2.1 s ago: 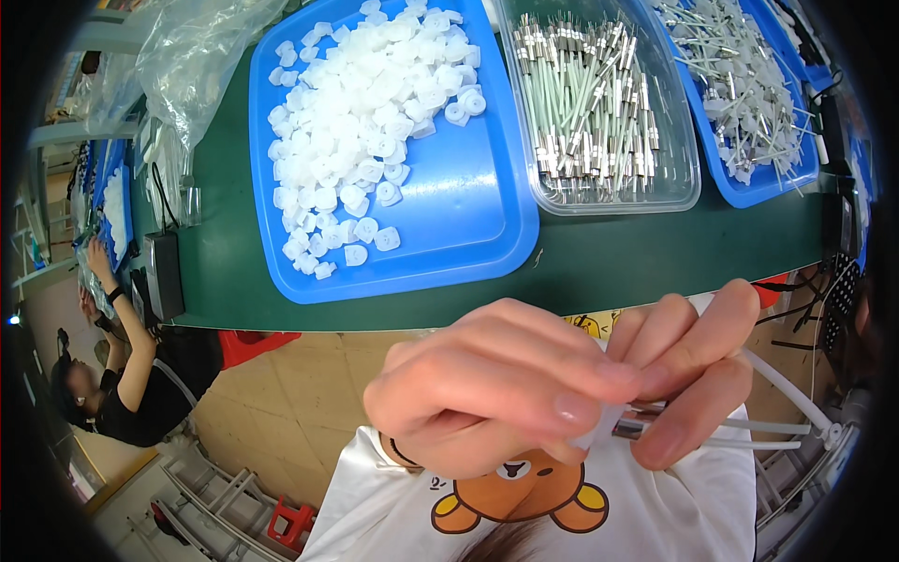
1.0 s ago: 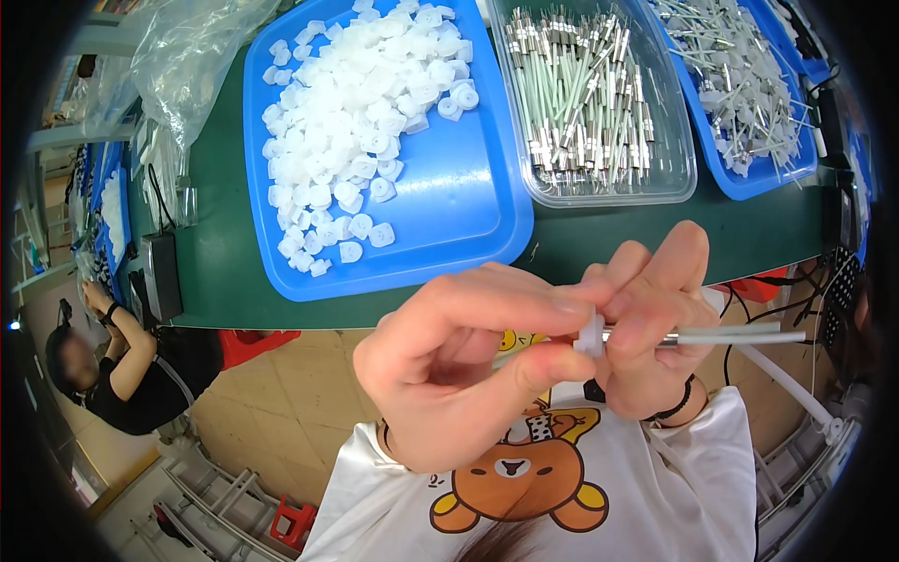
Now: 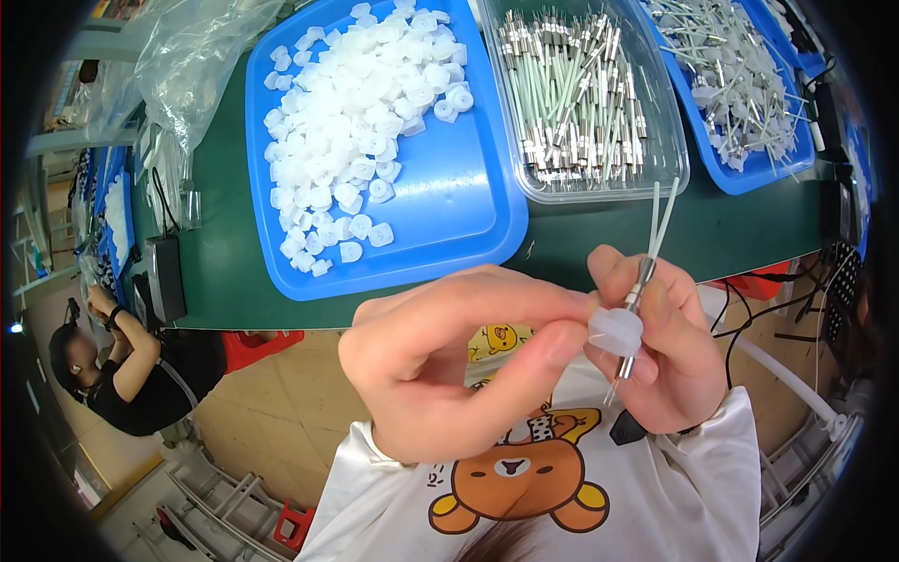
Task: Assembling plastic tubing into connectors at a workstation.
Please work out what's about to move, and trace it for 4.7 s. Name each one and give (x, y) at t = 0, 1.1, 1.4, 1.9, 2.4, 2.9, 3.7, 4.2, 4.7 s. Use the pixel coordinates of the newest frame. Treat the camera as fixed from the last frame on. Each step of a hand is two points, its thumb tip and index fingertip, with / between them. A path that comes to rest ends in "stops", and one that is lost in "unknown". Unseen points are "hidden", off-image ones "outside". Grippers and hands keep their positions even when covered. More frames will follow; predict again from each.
thin tube with metal tip: (643, 281) (652, 271) (790, 93) (797, 169) (772, 232) (743, 268) (748, 399) (702, 442) (701, 437)
white plastic connector: hidden hidden hidden hidden (409, 172) (458, 205) (609, 340) (597, 384) (601, 368)
left hand: (575, 350)/(555, 304) (577, 316)/(567, 274) (433, 205)/(402, 176) (397, 167)/(364, 124) (418, 187)/(388, 161) (488, 241)/(446, 180) (581, 358)/(607, 274) (557, 374)/(630, 345) (559, 363)/(615, 343)
right hand: (656, 283)/(601, 309) (635, 302)/(590, 307) (761, 122)/(748, 107) (774, 171)/(785, 138) (735, 225)/(745, 200) (695, 284)/(732, 230) (679, 467)/(761, 392) (635, 467)/(711, 445) (636, 456)/(706, 437)

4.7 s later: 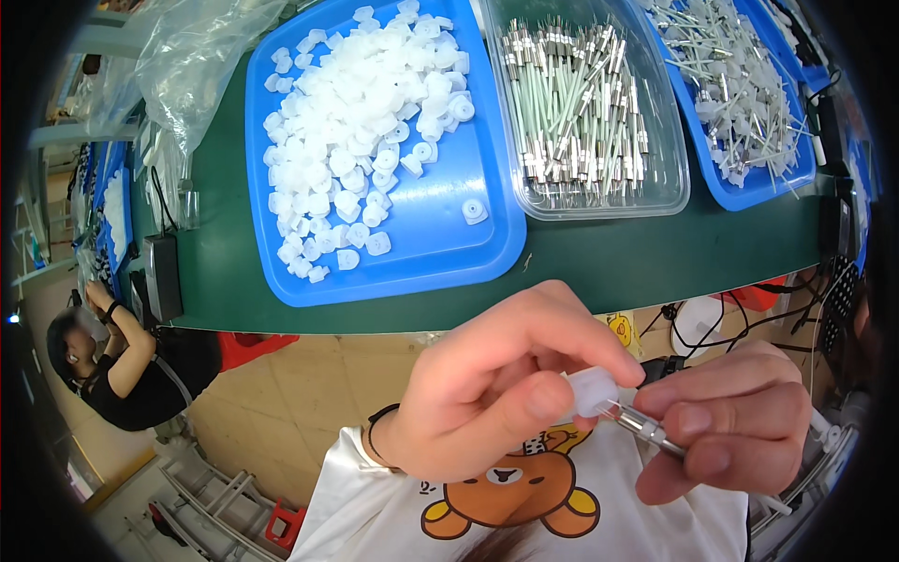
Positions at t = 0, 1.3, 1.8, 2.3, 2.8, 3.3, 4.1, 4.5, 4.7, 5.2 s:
thin tube with metal tip: (688, 457) (669, 457) (678, 395) (680, 302) (646, 300) (814, 178) hidden hidden hidden hidden
white plastic connector: (591, 391) (612, 399) (614, 381) (638, 364) (628, 368) (777, 145) hidden hidden hidden hidden
white plastic connector: (475, 211) (475, 211) (475, 211) (475, 211) (475, 211) (475, 211) (463, 209) (430, 230) (429, 287) (528, 352)
thin tube with metal tip: hidden hidden hidden hidden hidden hidden hidden (650, 149) (732, 236) (734, 363)
left hand: (549, 388)/(607, 364) (597, 430)/(606, 368) (617, 415)/(604, 354) (619, 392)/(604, 337) (593, 359)/(602, 324) (410, 265)/(423, 247) (474, 217)/(471, 186) (444, 240)/(448, 196) (431, 293)/(462, 232) (543, 386)/(524, 301)
right hand: (624, 471)/(692, 458) (619, 470)/(664, 467) (628, 431)/(675, 391) (679, 299)/(669, 281) (649, 293)/(623, 287) (799, 157)/(799, 140) (558, 181)/(578, 170) (625, 172)/(637, 128) (664, 257)/(672, 207) (675, 396)/(703, 326)

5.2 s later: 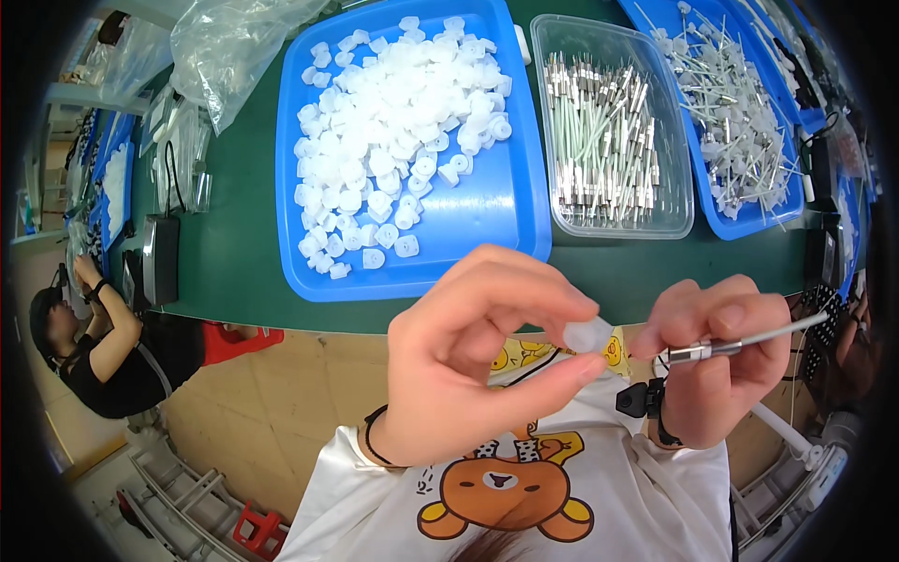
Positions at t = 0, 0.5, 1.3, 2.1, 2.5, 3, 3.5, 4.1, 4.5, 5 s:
white plastic connector: (587, 336) (610, 370) (604, 371) (594, 360) (598, 361) (604, 374) (609, 359) (622, 356) (629, 348) (715, 201)
thin tube with metal tip: (740, 343) (717, 403) (699, 435) (672, 436) (687, 426) (679, 439) (681, 417) (702, 340) (657, 293) (764, 218)
left hand: (579, 376)/(573, 299) (604, 405)/(602, 326) (587, 398)/(616, 337) (570, 384)/(606, 338) (564, 364)/(607, 348) (600, 384)/(620, 352) (612, 385)/(618, 334) (603, 356)/(619, 305) (596, 368)/(611, 316) (562, 321)/(556, 238)
right hand: (700, 369)/(715, 318) (659, 415)/(709, 376) (634, 427)/(679, 414) (614, 427)/(652, 411) (617, 424)/(663, 410) (615, 433)/(651, 418) (602, 413)/(642, 387) (636, 369)/(654, 331) (647, 318)/(628, 312) (747, 226)/(740, 197)

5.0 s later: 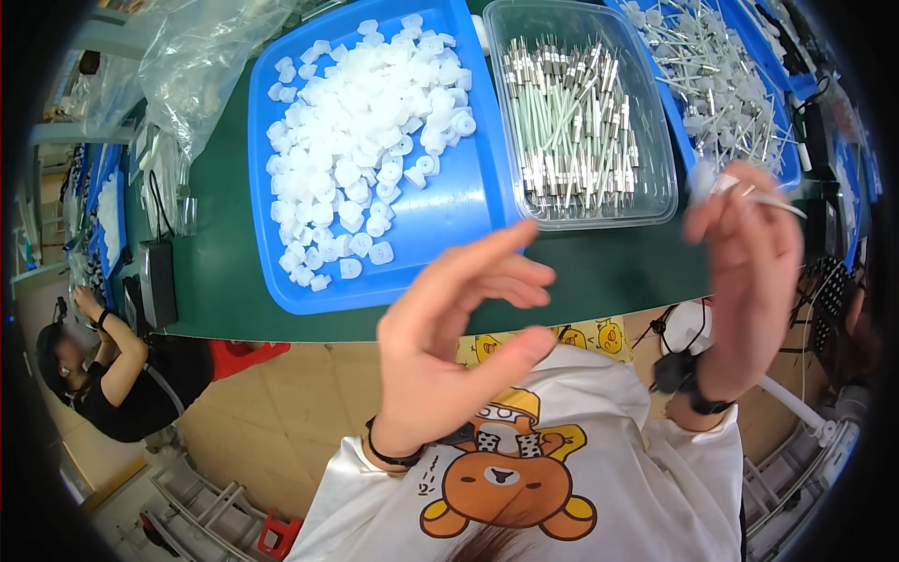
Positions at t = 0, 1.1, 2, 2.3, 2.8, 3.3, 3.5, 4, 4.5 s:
bunch of metal-tipped tubes: hidden hidden hidden hidden (587, 145) (590, 78) (602, 74) (595, 96) (547, 122)
left hand: (537, 323)/(523, 235) (404, 210)/(382, 177) (401, 214)/(380, 184) (402, 214)/(380, 185) (401, 213)/(380, 186) (400, 211)/(381, 187) stops
right hand: (739, 206)/(731, 175) (580, 155)/(597, 127) (596, 167)/(581, 157) (610, 161)/(590, 151) (599, 162)/(573, 135) (600, 51)/(595, 48) (602, 45)/(603, 53) (585, 98)/(606, 89) (546, 140)/(548, 106)

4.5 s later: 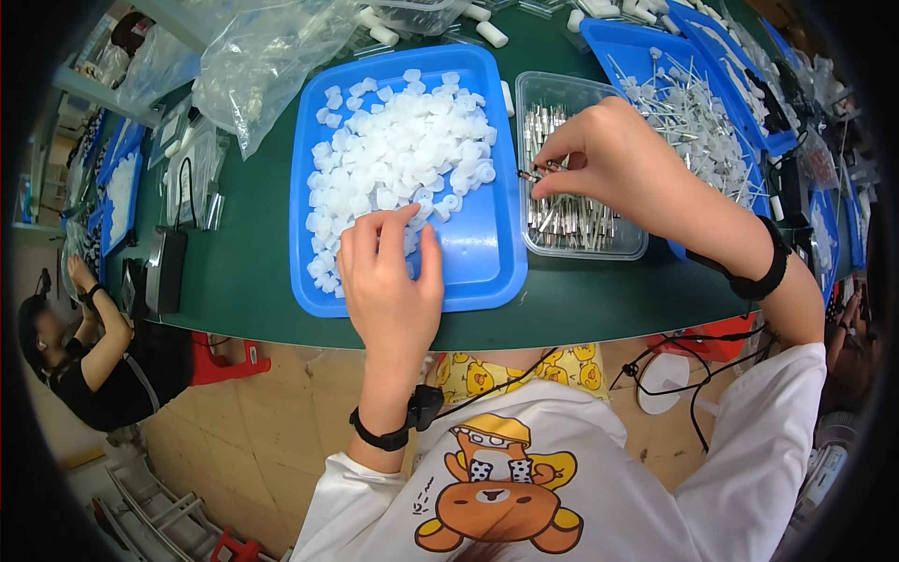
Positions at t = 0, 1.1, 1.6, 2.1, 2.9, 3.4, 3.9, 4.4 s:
bunch of metal-tipped tubes: (551, 177) (567, 185) (598, 221) (634, 288) (705, 228) (703, 274) (717, 283) (723, 324)
white plastic connector: (452, 204) (452, 204) (452, 204) (452, 204) (452, 204) (452, 202) (494, 248) (589, 328)
left hand: (422, 233)/(414, 214) (583, 211)/(589, 207) (601, 236)/(628, 250) (637, 283)/(664, 311) (497, 298)/(514, 298) (448, 224)/(440, 204) (503, 262)/(483, 232) (573, 323)/(588, 301)
right hand: (549, 191)/(553, 165) (562, 157)/(563, 163) (656, 180)/(637, 136) (642, 271)/(628, 224) (663, 231)/(666, 229) (654, 296)/(669, 263) (674, 301)/(678, 274) (659, 385)/(692, 309)

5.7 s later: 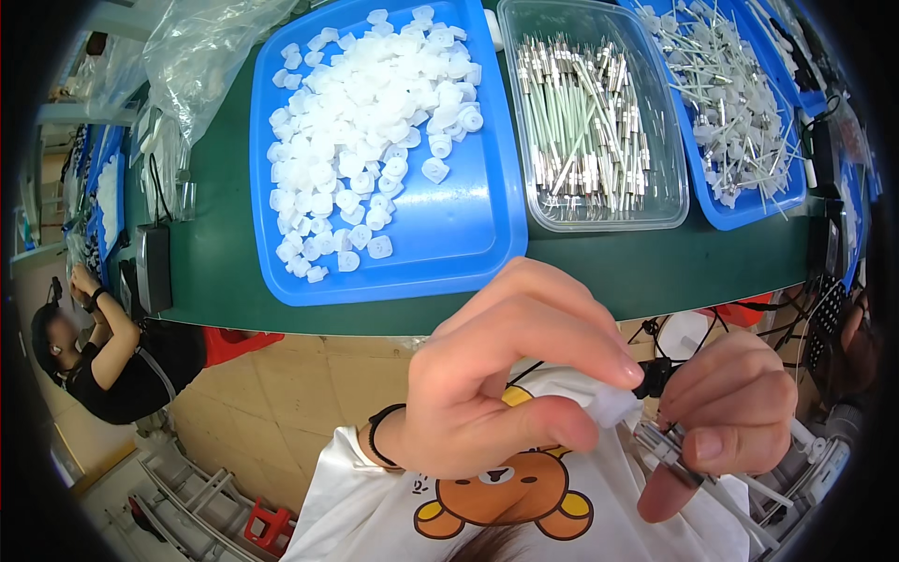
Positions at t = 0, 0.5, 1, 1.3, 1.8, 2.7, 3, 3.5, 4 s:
bunch of metal-tipped tubes: (709, 481) (699, 457) (704, 442) (705, 458) (698, 481) (695, 444) (697, 383) (688, 388) (708, 323)
white plastic connector: (612, 406) (595, 393) (594, 394) (603, 409) (606, 421) (602, 397) (584, 354) (586, 366) (601, 345)
left hand: (582, 461)/(604, 370) (561, 433)/(591, 356) (564, 460)/(583, 354) (583, 487)/(592, 378) (586, 520)/(590, 391) (581, 487)/(580, 365) (580, 422)/(552, 314) (580, 421)/(558, 327) (588, 383)/(568, 298)
right hand: (601, 511)/(686, 444) (604, 505)/(671, 428) (616, 449)/(668, 416) (608, 452)/(666, 431) (618, 516)/(673, 448) (590, 493)/(680, 403) (616, 445)/(674, 342) (581, 401)/(652, 356) (648, 356)/(657, 305)

